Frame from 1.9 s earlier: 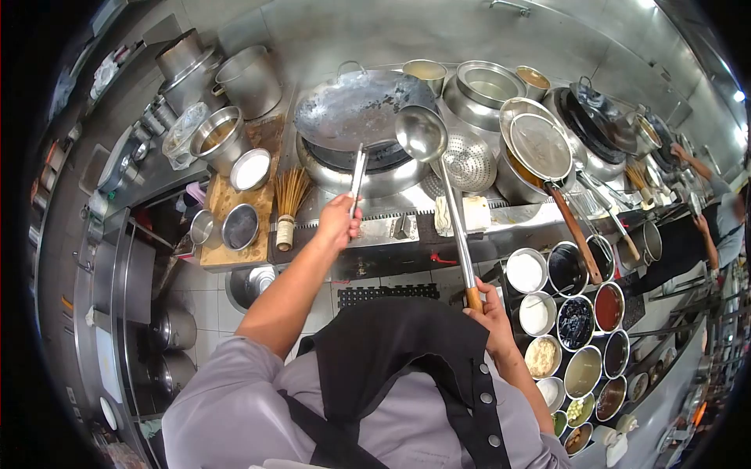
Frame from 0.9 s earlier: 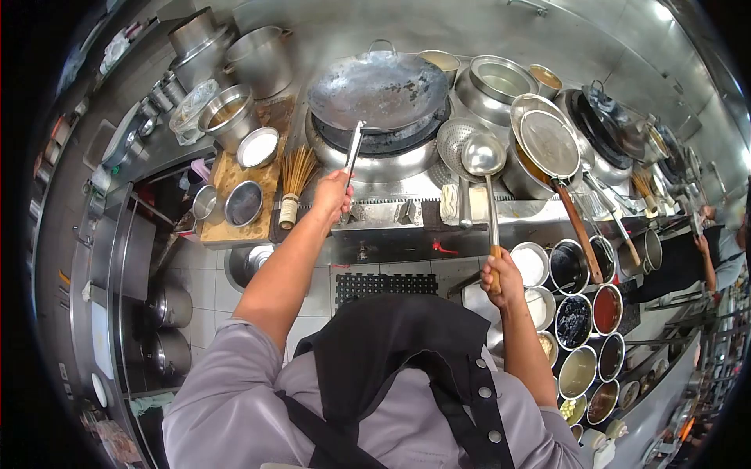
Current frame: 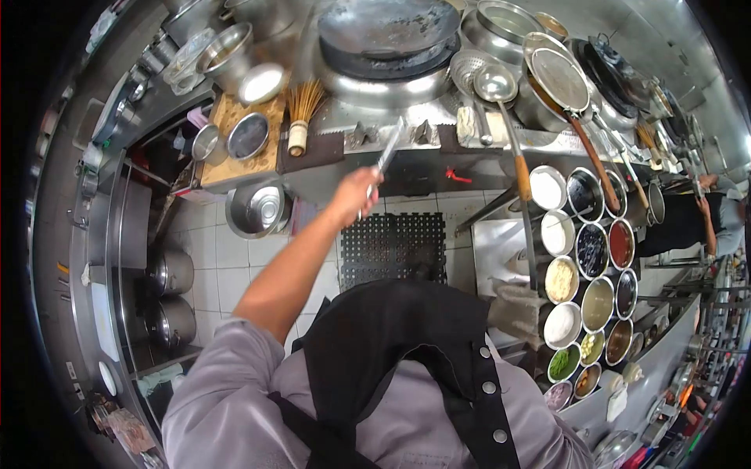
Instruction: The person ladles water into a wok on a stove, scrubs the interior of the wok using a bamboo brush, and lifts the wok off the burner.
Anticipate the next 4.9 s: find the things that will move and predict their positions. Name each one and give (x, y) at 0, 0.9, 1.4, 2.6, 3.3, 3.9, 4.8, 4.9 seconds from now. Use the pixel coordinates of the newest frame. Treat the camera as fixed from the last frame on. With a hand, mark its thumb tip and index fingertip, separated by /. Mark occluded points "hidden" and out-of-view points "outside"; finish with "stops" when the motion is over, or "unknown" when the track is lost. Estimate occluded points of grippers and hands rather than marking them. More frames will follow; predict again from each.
metal tongs: (385, 159) (304, 256) (370, 88) (373, 77) stops
long steel ladle with wooden handle: (508, 125) (508, 125) (508, 126) (437, 46) (450, 50) (466, 47) (481, 9) (482, 5)
left hand: (371, 169)/(377, 180) (300, 273)/(307, 278) (366, 92)/(377, 101) (365, 91)/(374, 98) (366, 91)/(373, 99) (364, 88)/(372, 96) (368, 89)/(377, 97) (369, 88)/(379, 96)
right hand: (473, 329)/(473, 331) (445, 315)/(442, 313) (540, 171)/(528, 171) (480, 45)/(474, 42) (485, 37)/(480, 40) (502, 85)/(474, 80) (496, 37)/(498, 23) (495, 36)/(498, 18)

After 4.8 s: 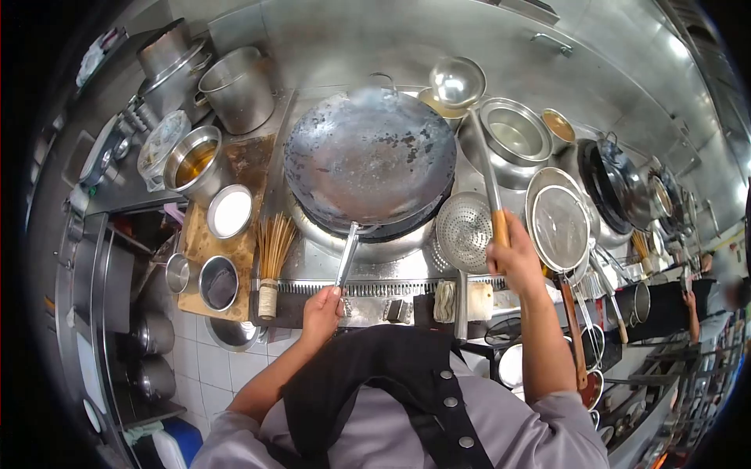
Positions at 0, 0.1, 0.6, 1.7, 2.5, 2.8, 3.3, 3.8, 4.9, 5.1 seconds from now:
metal tongs: (346, 260) (346, 260) (313, 295) (344, 265) (343, 257) (339, 260) (318, 298) (270, 321) (302, 286) (316, 266)
long steel ladle with wooden handle: (485, 158) (489, 135) (469, 115) (557, 156) (536, 182) (476, 266) (368, 243) (543, 173) (500, 206) (421, 286)
left hand: (336, 286)/(347, 293) (337, 287)/(348, 294) (313, 318)/(323, 322) (335, 287)/(345, 293) (331, 284)/(340, 289) (328, 284)/(336, 290) (307, 321)/(314, 328) (271, 342)/(280, 345) (293, 311)/(300, 314) (300, 291)/(297, 274)
right hand: (495, 240)/(502, 204) (496, 202)/(504, 171) (485, 109)/(489, 113) (553, 187)/(556, 174) (581, 190)/(576, 190) (567, 273)/(550, 262) (420, 275)/(417, 252) (542, 225)/(546, 209) (575, 224)/(568, 225) (552, 292)/(536, 289)

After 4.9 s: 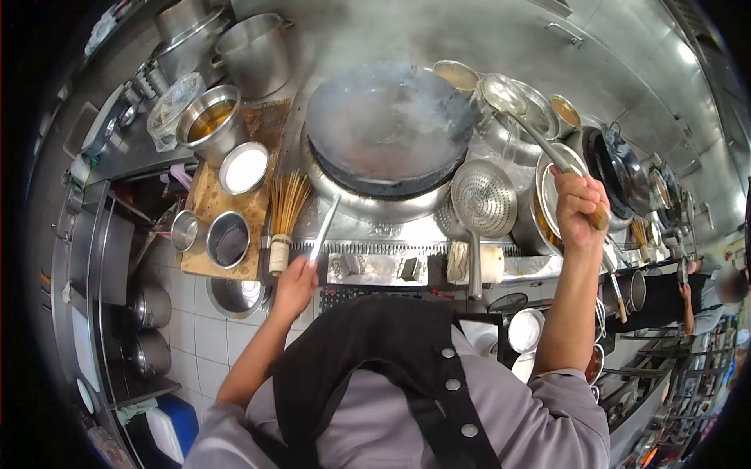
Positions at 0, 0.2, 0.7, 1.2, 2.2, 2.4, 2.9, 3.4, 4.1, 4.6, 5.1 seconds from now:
metal tongs: (322, 234) (341, 211) (329, 200) (333, 192) (304, 274) (300, 268) (352, 198) (329, 197) (346, 196) (294, 221) (301, 270)
long steel ladle with wooden handle: (536, 136) (507, 166) (414, 248) (414, 259) (544, 133) (553, 137) (502, 193) (422, 260) (435, 262) (530, 169) (543, 133)
left hand: (312, 260)/(317, 265) (322, 236)/(320, 220) (306, 219)/(306, 198) (308, 204)/(309, 188) (305, 299)/(301, 293) (300, 293)/(295, 286) (329, 217)/(329, 195) (306, 211)/(305, 197) (321, 208)/(319, 195) (282, 240)/(277, 225) (299, 296)/(291, 287)
right hand: (590, 174)/(585, 173) (578, 220)/(565, 215) (484, 336)/(448, 295) (468, 370)/(452, 320) (550, 130)/(553, 134) (565, 138)/(567, 144) (563, 237)/(561, 242) (488, 343)/(461, 307) (477, 360)/(473, 316) (546, 247)/(550, 220) (553, 131)/(556, 134)

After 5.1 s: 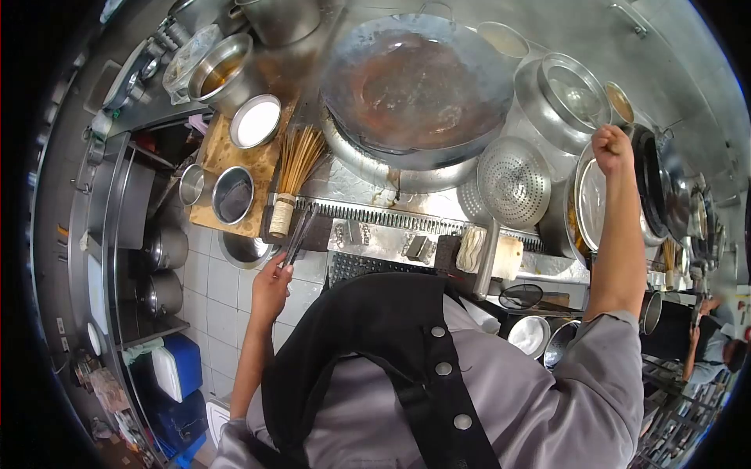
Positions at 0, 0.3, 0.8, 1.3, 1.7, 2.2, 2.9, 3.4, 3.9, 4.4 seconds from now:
metal tongs: (297, 237) (333, 241) (335, 178) (324, 185) (340, 185) (336, 198) (297, 215) (292, 178) (382, 93) (402, 95)
long steel ladle with wooden handle: (593, 123) (609, 133) (516, 250) (495, 272) (497, 269) (619, 197) (605, 125) (542, 174) (437, 187) (464, 177)
left hand: (290, 265)/(286, 253) (324, 244)/(323, 221) (334, 184)/(341, 168) (331, 183)/(333, 176) (341, 183)/(346, 177) (320, 213)/(317, 197) (292, 241)/(294, 233) (296, 183)/(309, 178) (367, 98)/(365, 98) (380, 96)/(368, 94)
right hand: (605, 124)/(608, 128) (640, 162)/(640, 165) (564, 303)/(559, 308) (507, 351)/(513, 322) (508, 350)/(515, 315) (616, 255)/(621, 227) (631, 140)/(631, 144) (610, 237)/(603, 241) (487, 244)/(484, 237) (490, 232)/(487, 216)

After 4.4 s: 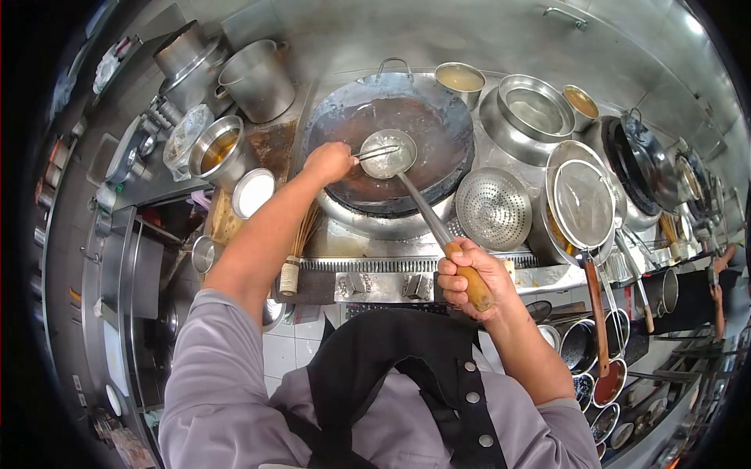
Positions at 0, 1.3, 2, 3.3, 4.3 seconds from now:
metal tongs: (371, 154) (342, 157) hidden (205, 255) (205, 255)
long steel ladle with wooden handle: (426, 211) (383, 222) (340, 233) hidden (310, 166)
bamboo wok brush: (297, 247) (297, 247) (297, 247) (400, 188) (380, 145)
left hand: (355, 158)/(345, 158) (308, 167)/(310, 169) (203, 274)/(212, 271) (313, 286)/(312, 240) (258, 210)/(269, 188)
right hand: (457, 251)/(454, 240) (431, 259)/(423, 258) (392, 276)/(370, 268) (394, 284)/(353, 257) (419, 137)/(402, 129)

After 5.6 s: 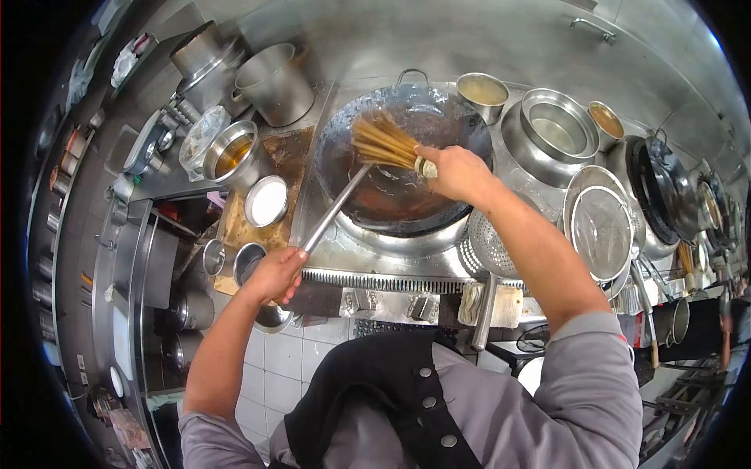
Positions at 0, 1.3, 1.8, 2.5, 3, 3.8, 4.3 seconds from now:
long steel ladle with wooden handle: (334, 209) (323, 215) (286, 226) (291, 226) (197, 270) (279, 306) (287, 285)
bamboo wok brush: (397, 150) (414, 139) (376, 186) (455, 168) (325, 238) (360, 304) (363, 186)
left hand: (302, 250)/(306, 264) (300, 262)/(330, 265) (281, 266)/(278, 242) (287, 303)/(293, 271) (206, 340)/(213, 306) (271, 365)/(276, 346) (283, 325)/(276, 312)
right hand: (439, 174)/(429, 150) (425, 173)/(420, 139) (407, 206)/(394, 178) (484, 189)/(469, 148) (329, 294)/(322, 255) (438, 321)/(426, 284) (424, 257)/(407, 200)

